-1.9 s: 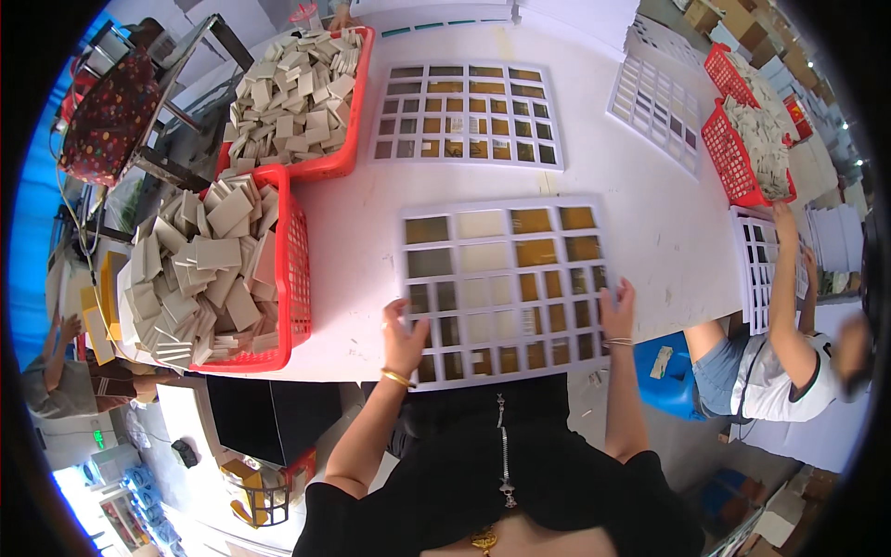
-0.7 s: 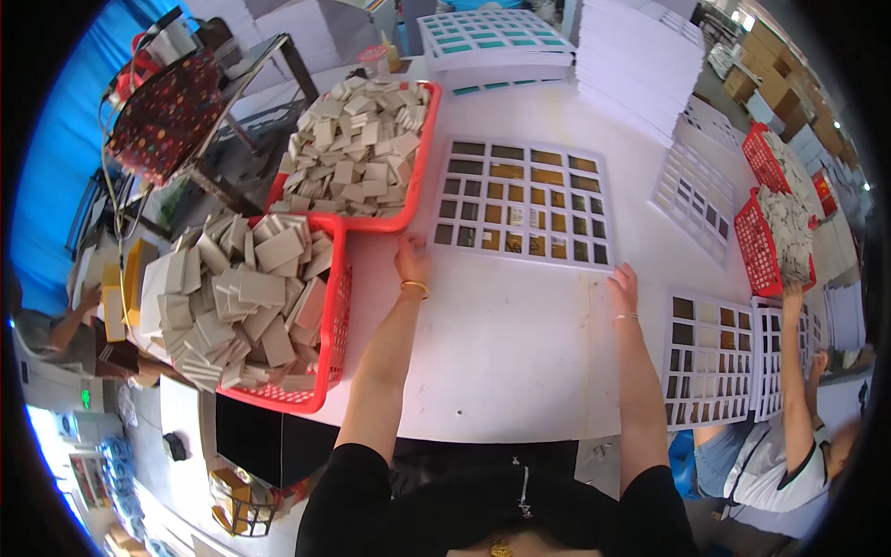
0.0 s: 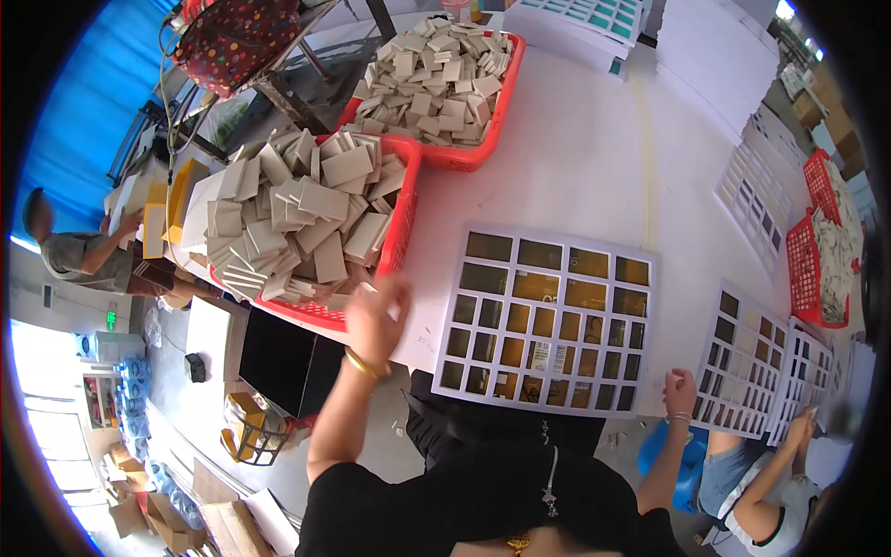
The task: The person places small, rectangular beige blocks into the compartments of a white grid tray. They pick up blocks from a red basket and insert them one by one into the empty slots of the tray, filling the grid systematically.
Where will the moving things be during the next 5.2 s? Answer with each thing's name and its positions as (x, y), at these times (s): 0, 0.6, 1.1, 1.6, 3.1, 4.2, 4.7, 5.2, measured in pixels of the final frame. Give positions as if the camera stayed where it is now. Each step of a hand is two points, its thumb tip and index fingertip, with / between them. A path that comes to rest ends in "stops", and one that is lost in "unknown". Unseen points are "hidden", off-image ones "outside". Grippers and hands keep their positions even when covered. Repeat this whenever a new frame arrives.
large beige block: hidden hidden (516, 296) (620, 291) (539, 252) (548, 255) (555, 251) (555, 251)
large beige block: hidden hidden (493, 306) (531, 284) (534, 286) (545, 287) (549, 281) (549, 281)
left hand: (405, 297)/(406, 285) (368, 242)/(369, 217) (476, 318)/(486, 294) (516, 284)/(516, 270) (520, 306)/(534, 297) (528, 288)/(546, 279) (472, 107)/(455, 78) (476, 103)/(474, 89)
right hand: (669, 374)/(672, 374) (651, 363)/(654, 359) (568, 350)/(594, 308) (630, 303)/(638, 294) (555, 249)/(558, 242) (571, 264)/(563, 262) (644, 336)/(649, 317) (648, 346)/(648, 333)

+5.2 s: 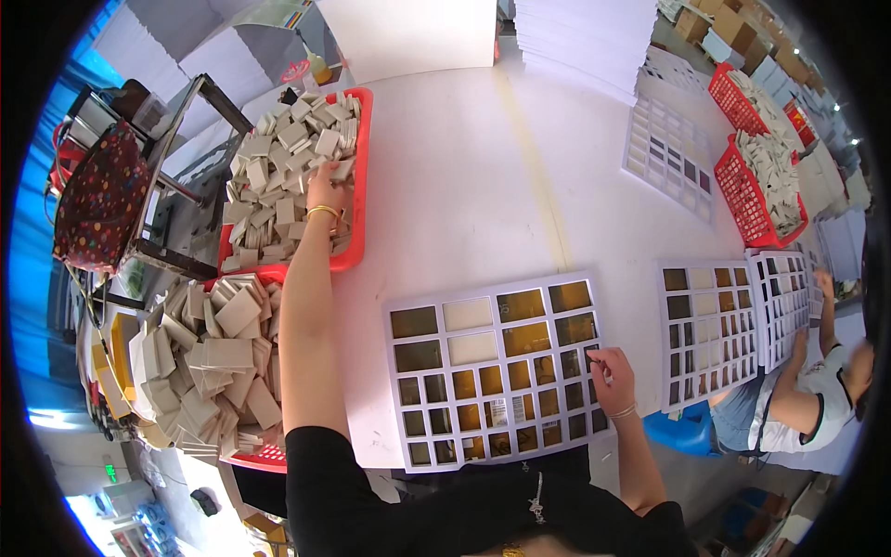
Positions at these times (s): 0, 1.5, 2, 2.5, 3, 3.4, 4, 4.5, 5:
small beige block: hidden (490, 399) (474, 368) (465, 381) stops
small beige block: hidden hidden (404, 389) (433, 391) (495, 374) (492, 378) stops
small beige block: hidden hidden hidden hidden (439, 419) (443, 410) (469, 421) (487, 407) (499, 407)
small beige block: hidden hidden hidden hidden hidden hidden (464, 436) (433, 428) (437, 420)
left hand: (342, 180)/(336, 165) (475, 397)/(481, 393) (393, 391)/(404, 390) (430, 395)/(427, 389) (434, 394)/(439, 392) (436, 395)/(429, 385) (467, 419)/(463, 388) (430, 402)/(430, 393) (430, 407)/(430, 396)
right hand: (598, 365)/(593, 354) (496, 400)/(498, 387) (482, 364)/(477, 354) (467, 377)/(465, 361) (501, 368)/(499, 357) (501, 376)/(495, 373) (484, 416)/(481, 404) (495, 398)/(489, 388) (505, 395)/(500, 390)

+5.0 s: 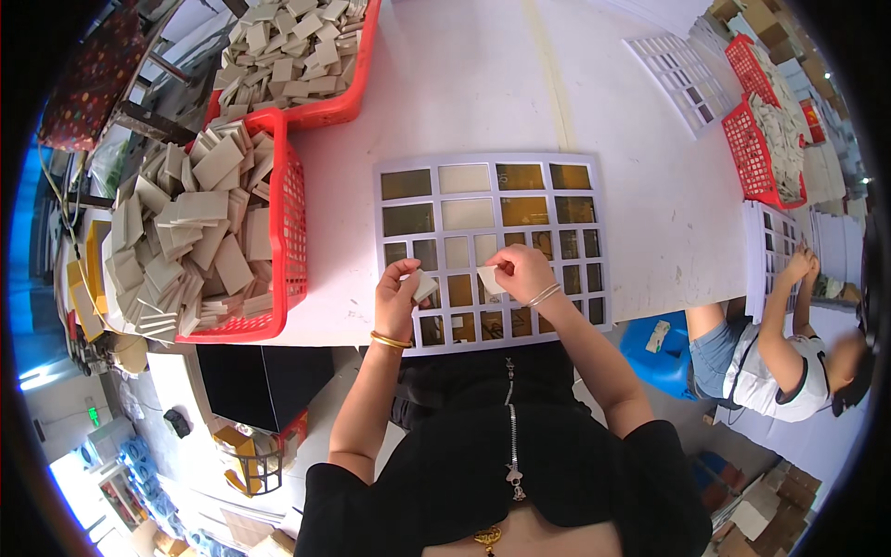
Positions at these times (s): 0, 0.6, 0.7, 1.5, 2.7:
small beige block: (491, 280) (488, 287) (488, 288) (488, 289) (644, 257)
small beige block: (425, 285) (456, 290) (456, 290) (460, 290) (629, 266)
left hand: (416, 275)/(416, 264) (454, 280)/(447, 274) (455, 279)/(449, 273) (447, 295)/(459, 279) (519, 257)/(500, 225)
right hand: (497, 272)/(492, 266) (496, 279)/(499, 278) (495, 280)/(500, 279) (500, 294)/(494, 286) (707, 250)/(732, 245)

